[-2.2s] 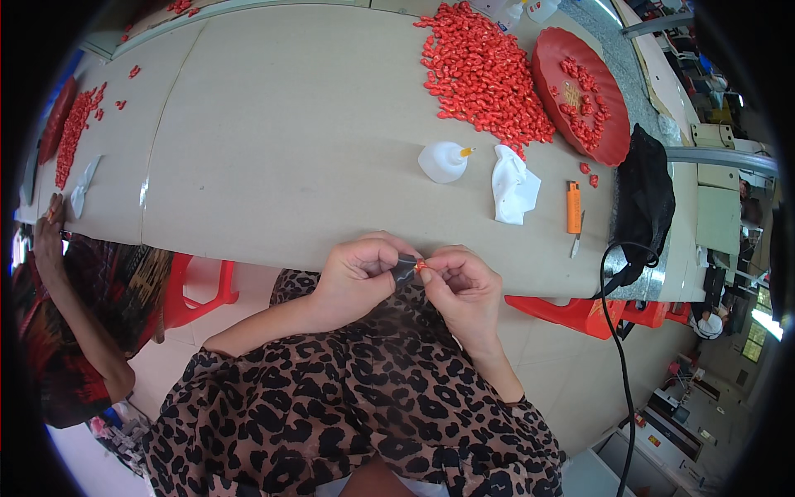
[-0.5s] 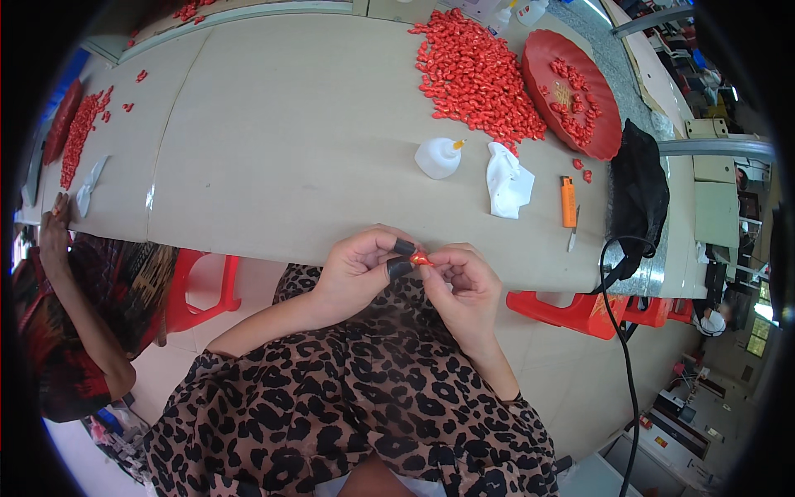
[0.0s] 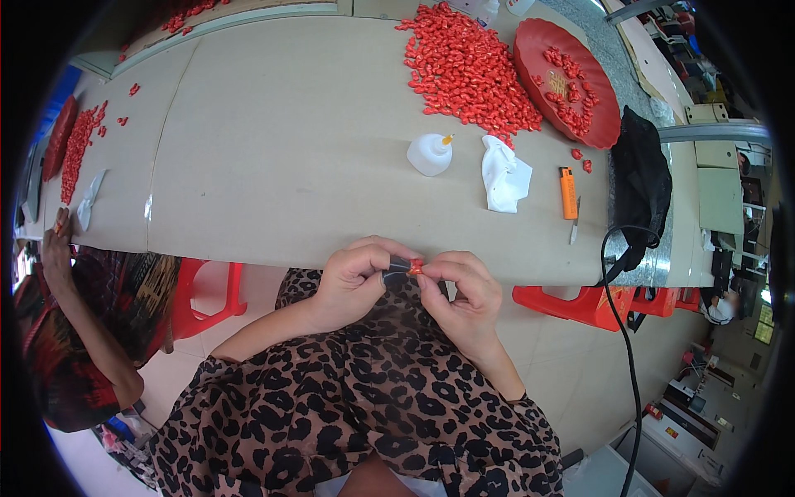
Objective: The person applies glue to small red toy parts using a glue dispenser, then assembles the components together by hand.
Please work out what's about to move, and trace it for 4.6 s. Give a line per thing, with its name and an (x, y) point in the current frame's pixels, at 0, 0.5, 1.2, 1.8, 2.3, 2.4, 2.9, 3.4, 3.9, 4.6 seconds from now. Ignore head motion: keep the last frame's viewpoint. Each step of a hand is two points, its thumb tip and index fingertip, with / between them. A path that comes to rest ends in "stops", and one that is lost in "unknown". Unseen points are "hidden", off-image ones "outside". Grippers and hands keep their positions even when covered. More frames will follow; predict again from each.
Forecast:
small red toy part: (415, 266) (419, 272) (419, 269) (420, 268) (427, 251) (423, 252) (418, 261) (416, 268) (413, 271) (417, 264)
white cloth: (504, 175) (504, 175) (504, 175) (504, 175) (504, 175) (504, 175) (507, 176) (442, 286) (428, 276) (427, 274)
left hand: (405, 272)/(407, 274) (401, 276)/(406, 282) (394, 274)/(408, 279) (395, 270)/(400, 275) (416, 270)/(418, 248) (419, 273)/(419, 247) (418, 280)/(417, 251) (417, 289)/(417, 259) (411, 292)/(418, 260) (408, 287)/(416, 257)
right hand: (428, 279)/(432, 269) (427, 286)/(430, 274) (425, 285)/(429, 274) (427, 280)/(428, 271) (438, 257)/(436, 251) (438, 255)/(436, 251) (492, 206)/(498, 204) (451, 261)/(444, 254) (430, 267)/(428, 258) (439, 261)/(445, 251)

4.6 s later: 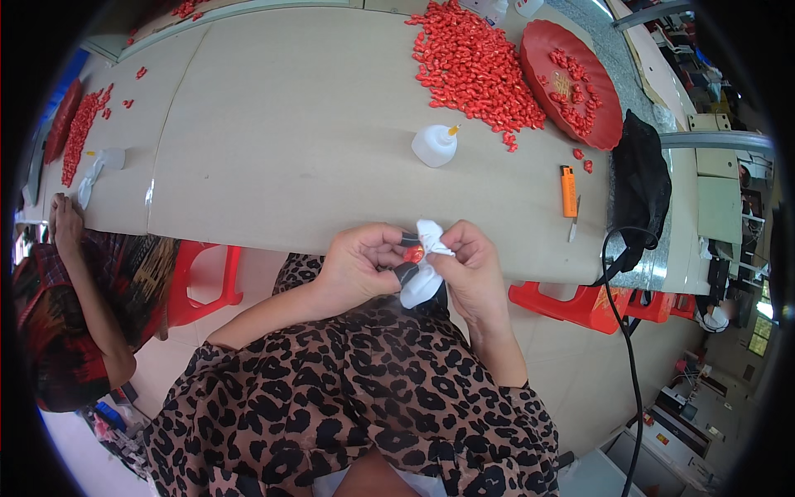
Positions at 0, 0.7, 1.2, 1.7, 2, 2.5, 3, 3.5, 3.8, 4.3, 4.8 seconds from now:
white cloth: (425, 263) (516, 207) stops
left hand: (405, 276)/(414, 246) (416, 266)/(416, 241) (412, 254)/(418, 248) (403, 254)/(411, 248) (397, 256)/(404, 250) (384, 261)/(397, 257) (383, 264)/(394, 261) (390, 262)/(391, 261) (388, 265)/(389, 266) stops
right hand: (437, 251)/(443, 241) (446, 250)/(438, 252) (435, 253)/(432, 259) (431, 254)/(425, 257) (428, 256)/(421, 258) (417, 258)/(414, 262) (414, 264)/(411, 268) stops

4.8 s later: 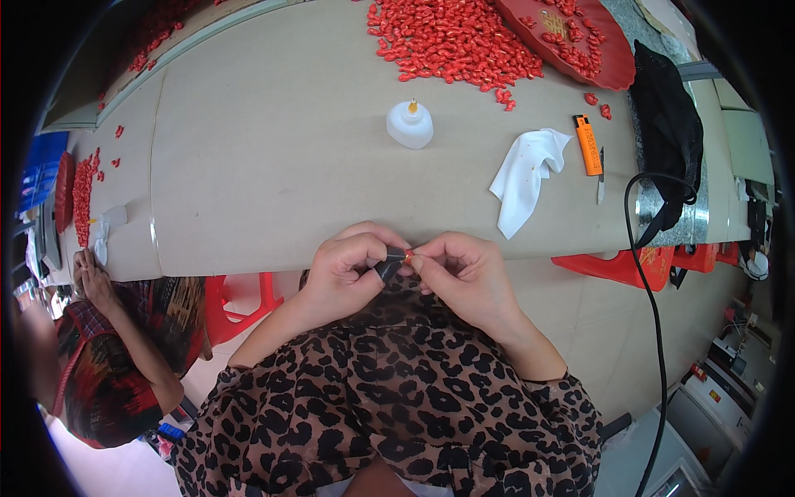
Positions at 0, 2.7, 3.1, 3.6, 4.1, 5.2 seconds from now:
left hand: (393, 264)/(393, 267) (397, 265)/(396, 266) (396, 259)/(396, 254) (399, 254)/(403, 231) (397, 253)/(405, 240) (396, 251)/(399, 240)

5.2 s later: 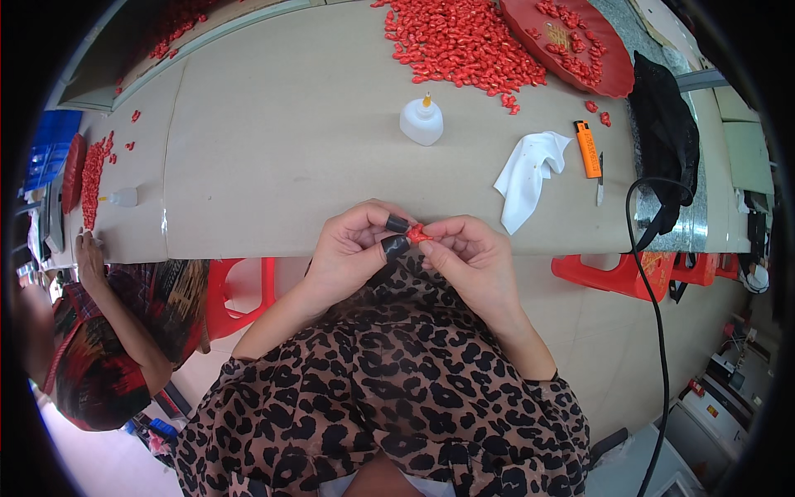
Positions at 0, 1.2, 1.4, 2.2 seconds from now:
left hand: (402, 242)/(406, 231) (403, 235)/(412, 218) (402, 238)/(415, 224) (346, 221)/(350, 205)
right hand: (430, 246)/(428, 235) (581, 90)/(578, 84) (550, 150)/(545, 139) (689, 221)/(686, 217)

